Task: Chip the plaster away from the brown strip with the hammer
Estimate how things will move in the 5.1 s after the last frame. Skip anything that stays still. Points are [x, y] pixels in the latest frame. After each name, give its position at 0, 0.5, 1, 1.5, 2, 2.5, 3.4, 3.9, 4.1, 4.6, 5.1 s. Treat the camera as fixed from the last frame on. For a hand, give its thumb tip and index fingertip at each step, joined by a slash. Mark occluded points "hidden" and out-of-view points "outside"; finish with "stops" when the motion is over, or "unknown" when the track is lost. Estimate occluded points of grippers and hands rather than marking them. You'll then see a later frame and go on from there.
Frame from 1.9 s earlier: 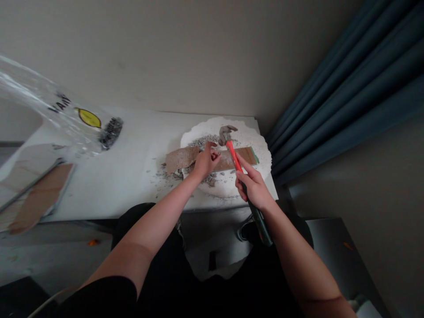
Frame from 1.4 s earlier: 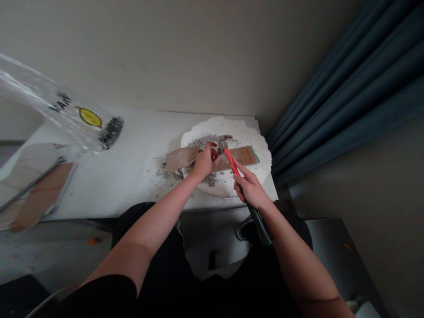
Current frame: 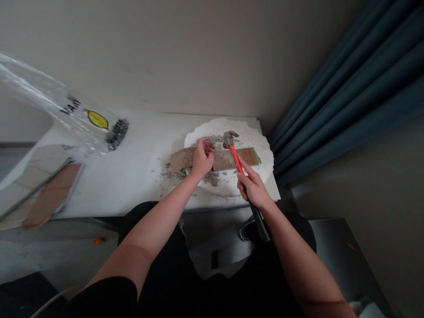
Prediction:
claw hammer with red and black handle: [240, 170] [237, 174] [250, 168] [255, 173] [254, 173] [254, 173] [254, 172] [254, 171] [254, 171] [254, 171] [243, 170]
left hand: [210, 153]/[210, 141] [211, 158]/[215, 147] [196, 164]/[197, 162] [183, 191]/[186, 187] [185, 193]/[188, 193] [207, 193]/[209, 190] [224, 155]/[225, 154] [223, 155]/[223, 157] [223, 155]/[223, 157] [223, 156]/[224, 157] [222, 158]/[222, 148]
right hand: [235, 175]/[235, 158] [234, 178]/[233, 162] [246, 171]/[248, 153] [251, 172]/[252, 160] [251, 174]/[252, 160] [251, 174]/[252, 160] [253, 173]/[252, 160] [253, 172]/[253, 160] [253, 172]/[253, 160] [253, 172]/[253, 160] [242, 169]/[240, 152]

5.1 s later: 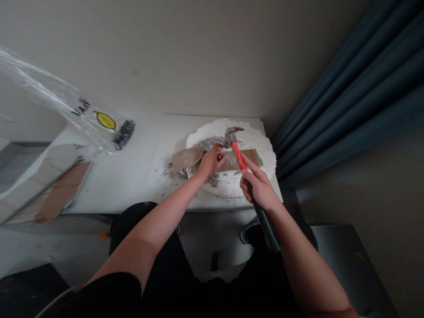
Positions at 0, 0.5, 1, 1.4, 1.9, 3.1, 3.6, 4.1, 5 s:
claw hammer with red and black handle: [244, 170] [239, 172] [241, 170] [240, 173] [241, 174] [241, 173] [244, 175] [262, 175] [262, 176]
left hand: [224, 158]/[224, 148] [225, 158]/[223, 147] [225, 159]/[223, 148] [224, 159]/[223, 147] [224, 158]/[223, 146] [216, 155]/[215, 139] [198, 150]/[195, 138] [164, 170]/[164, 169] [166, 170]/[164, 170]
right hand: [242, 169]/[241, 153] [238, 171]/[236, 155] [239, 171]/[237, 155] [238, 172]/[237, 156] [239, 172]/[239, 157] [238, 175]/[237, 160] [241, 175]/[242, 161] [255, 177]/[259, 167] [255, 177]/[261, 173]

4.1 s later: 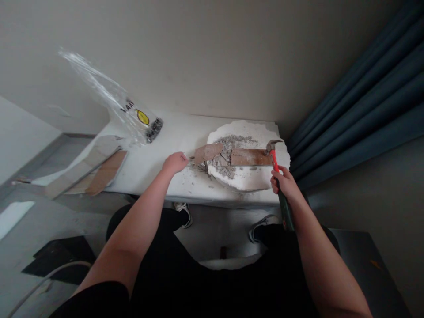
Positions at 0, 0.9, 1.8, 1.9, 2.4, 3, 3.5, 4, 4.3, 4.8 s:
claw hammer with red and black handle: [276, 170] [276, 171] [257, 168] [263, 167] [277, 168] [276, 169] [275, 169] [264, 166] stops
left hand: [187, 162]/[187, 161] [189, 162]/[187, 161] [229, 148]/[231, 147] [233, 149]/[235, 147] [243, 153]/[245, 151] [243, 152]/[244, 152] [243, 152]/[244, 152] [243, 153]/[242, 145] stops
right hand: [270, 171]/[273, 164] [270, 171]/[275, 169] [253, 168]/[254, 166] [259, 167]/[261, 164] [271, 168]/[273, 166] [271, 169]/[273, 166] [271, 169]/[273, 166] [260, 164]/[260, 161] stops

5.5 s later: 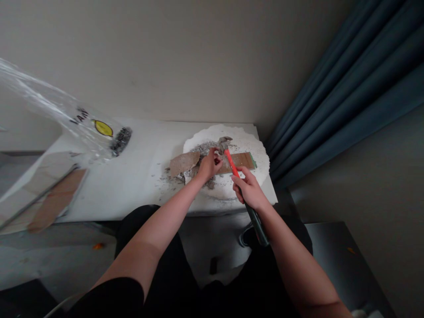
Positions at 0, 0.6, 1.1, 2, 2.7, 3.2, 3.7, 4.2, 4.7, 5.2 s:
claw hammer with red and black handle: [237, 175] [237, 177] [235, 181] [258, 177] stops
left hand: [222, 161]/[220, 150] [220, 163]/[219, 148] [215, 159]/[215, 146] [181, 186]/[181, 184] [162, 180]/[162, 179] [210, 163]/[209, 166] [219, 166]/[219, 165] [220, 157]/[220, 157] [223, 158]/[222, 158] [223, 159]/[222, 158]
right hand: [231, 175]/[233, 172] [231, 177]/[234, 174] [228, 180]/[231, 177] [252, 177]/[257, 174] stops

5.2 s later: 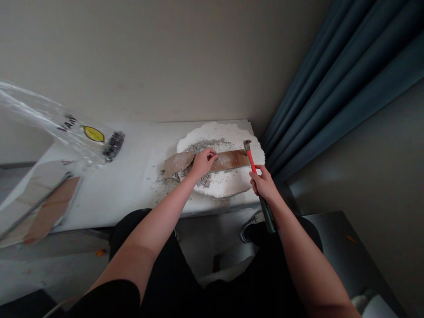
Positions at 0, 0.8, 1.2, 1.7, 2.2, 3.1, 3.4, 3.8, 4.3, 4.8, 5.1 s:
claw hammer with red and black handle: [254, 171] [240, 169] [235, 167] [235, 167] [233, 172] [232, 175] [231, 177] [248, 168] [245, 166] [243, 169] [243, 172]
left hand: [217, 157]/[216, 156] [217, 158]/[215, 149] [217, 159]/[215, 149] [217, 160]/[215, 149] [217, 160]/[215, 148] [209, 154]/[206, 140] [206, 154]/[206, 141] [213, 167]/[214, 161] [219, 176]/[213, 166] [199, 167]/[196, 156] [197, 171]/[197, 163]
right hand: [249, 172]/[252, 169] [235, 169]/[237, 165] [227, 168]/[228, 164] [228, 169]/[229, 165] [227, 171]/[230, 168] [227, 174]/[229, 171] [225, 176]/[227, 172] [242, 167]/[245, 163] [241, 166]/[244, 158] [238, 170]/[243, 154] [240, 177]/[248, 161]

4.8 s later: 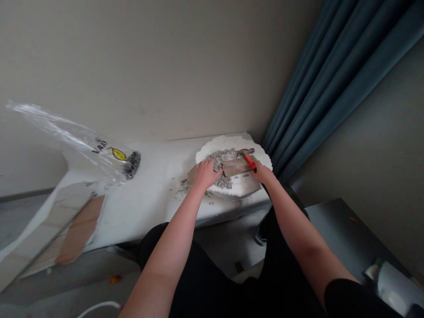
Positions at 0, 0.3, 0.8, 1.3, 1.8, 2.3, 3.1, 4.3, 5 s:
claw hammer with red and black handle: [255, 170] [258, 173] [268, 173] stops
left hand: [221, 170]/[217, 162] [221, 173]/[219, 167] [228, 180]/[228, 173] [228, 201]/[227, 196] [225, 217]/[223, 215] [236, 246]/[232, 243] [233, 250]/[227, 248] [194, 233]/[184, 230] [192, 235]/[181, 233]
right hand: [251, 171]/[253, 158] [256, 176]/[259, 162] [277, 207]/[284, 194] [277, 208]/[286, 193] [279, 212]/[281, 199] [272, 211]/[271, 206] [252, 231]/[250, 228] [244, 175]/[242, 173] [232, 166]/[233, 165]

